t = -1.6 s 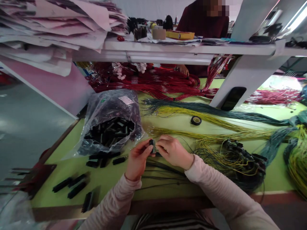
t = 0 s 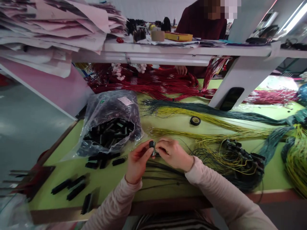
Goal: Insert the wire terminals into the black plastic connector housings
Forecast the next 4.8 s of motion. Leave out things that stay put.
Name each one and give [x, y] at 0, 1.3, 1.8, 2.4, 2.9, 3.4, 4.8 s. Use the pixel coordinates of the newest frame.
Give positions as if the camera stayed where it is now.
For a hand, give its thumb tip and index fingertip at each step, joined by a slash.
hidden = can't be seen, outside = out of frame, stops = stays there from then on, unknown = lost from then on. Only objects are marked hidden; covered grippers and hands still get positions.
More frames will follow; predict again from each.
black connector housing: [118, 162] [115, 163] [118, 158] [153, 149] [148, 148] stops
dark green wire: hidden hidden [137, 179] [161, 138] [158, 144] [156, 151] [154, 152]
left hand: [152, 150]/[151, 141] [120, 164]/[118, 159] [121, 162]/[119, 150] [153, 148]/[153, 141] [147, 146]/[147, 141] [148, 148]/[148, 140] [150, 149]/[147, 140]

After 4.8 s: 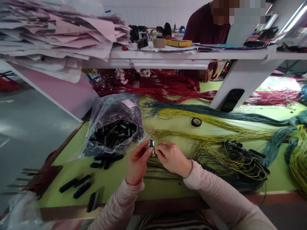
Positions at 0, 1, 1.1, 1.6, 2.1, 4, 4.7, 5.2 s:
black connector housing: [152, 146] [150, 144] [151, 144] [154, 144] [155, 145] [257, 155] stops
black connector housing: [117, 158] [117, 158] [117, 158] [117, 158] [117, 158] [119, 160] [134, 156] [146, 144]
dark green wire: [156, 151] [168, 150] [169, 150] [170, 154] [169, 155] hidden hidden hidden
yellow wire: hidden [171, 133] [166, 136] [161, 142] [161, 143] hidden hidden hidden
left hand: [153, 149]/[149, 141] [150, 144]/[149, 140] [150, 144]/[149, 140] [152, 146]/[151, 140] [153, 147]/[152, 140] [121, 160]/[122, 156] [135, 155]/[136, 148] [144, 145]/[143, 135]
right hand: [157, 151]/[157, 157] [172, 134]/[170, 136] [167, 136]/[165, 138] [160, 144]/[159, 146] [162, 145]/[163, 150] [256, 155]/[266, 164] [154, 156]/[155, 155] [152, 154]/[152, 156]

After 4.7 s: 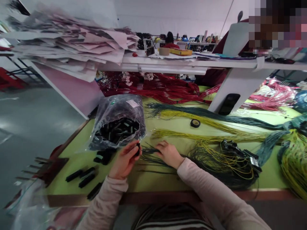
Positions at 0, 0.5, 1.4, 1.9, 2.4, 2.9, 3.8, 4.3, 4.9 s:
black connector housing: [138, 149] [149, 137] [146, 140] [148, 142] [149, 142] [148, 142] [150, 142] [148, 144] [149, 145]
dark green wire: hidden [153, 150] [157, 140] [156, 141] [155, 145] [154, 145] [153, 147] [161, 149] [166, 148]
left hand: [139, 148]/[139, 143] [147, 139]/[145, 131] [145, 143]/[142, 139] [147, 143]/[147, 138] [147, 143]/[148, 137] [148, 145]/[147, 137] [150, 145]/[148, 139] [146, 143]/[146, 139] [149, 144]/[150, 141]
right hand: [155, 152]/[155, 151] [153, 150]/[153, 152] [156, 142]/[154, 144] [156, 142]/[155, 145] [156, 146]/[156, 151] [154, 146]/[155, 151] [153, 147]/[153, 151] [163, 141]/[163, 146] [170, 134]/[170, 136]

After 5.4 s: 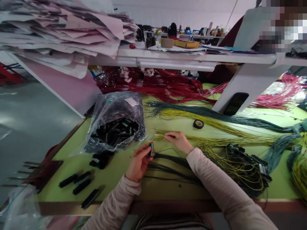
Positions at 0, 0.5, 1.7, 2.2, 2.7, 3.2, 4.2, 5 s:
dark green wire: [169, 149] [169, 149] [163, 153] [162, 154] [161, 154] hidden hidden [162, 148]
yellow wire: [165, 135] [165, 132] [160, 144] [160, 145] [159, 146] [157, 148] [158, 148] [163, 146]
right hand: [165, 137]/[163, 139] [165, 134]/[163, 135] [160, 145]/[160, 150] [160, 147]/[163, 152] [159, 148]/[163, 154] [157, 149]/[161, 155] [158, 149]/[157, 152] [168, 146]/[166, 145]

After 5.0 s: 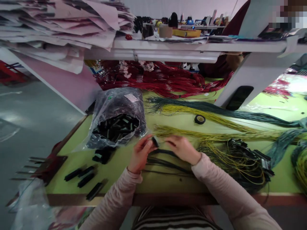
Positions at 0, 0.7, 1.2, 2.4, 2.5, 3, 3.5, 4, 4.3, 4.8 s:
black connector housing: [94, 191] [94, 191] hidden [118, 132] [117, 128] [127, 131] [142, 136] [142, 139] [141, 139] [144, 141]
dark green wire: hidden hidden hidden hidden hidden [146, 147] [152, 144] [162, 144] [158, 137] [150, 141]
left hand: [152, 143]/[152, 136] [141, 153]/[142, 150] unknown
right hand: [168, 141]/[166, 141] [189, 152]/[186, 151] [157, 159]/[158, 159] [150, 146]/[146, 143] [151, 146]/[145, 142] [147, 151]/[148, 152] [153, 146]/[150, 147] [164, 146]/[164, 149] [159, 139]/[156, 140] [150, 142]/[148, 145]

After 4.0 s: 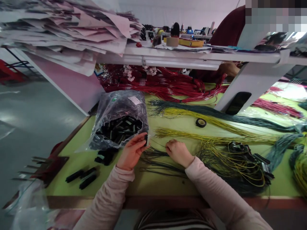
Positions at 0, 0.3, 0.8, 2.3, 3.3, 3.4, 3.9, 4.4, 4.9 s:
black connector housing: [146, 140] [146, 140] [149, 141] [149, 141] [150, 141] [150, 141] [149, 139] [152, 142] [153, 144]
dark green wire: [165, 146] [162, 139] [155, 142] [155, 146] [154, 145] [155, 145] [155, 147] [168, 148] [169, 146]
left hand: [146, 141]/[145, 134] [144, 140]/[144, 133] [148, 142]/[148, 135] [149, 144]/[147, 135] [150, 144]/[147, 136] [150, 144]/[148, 136] [148, 142]/[146, 136] [152, 143]/[151, 137] [154, 145]/[154, 138]
right hand: [167, 148]/[167, 151] [163, 140]/[160, 142] [156, 143]/[153, 146] [157, 145]/[155, 148] [156, 144]/[154, 149] [156, 145]/[155, 149] [159, 147]/[157, 151] [178, 122]/[180, 126] [168, 137]/[166, 138]

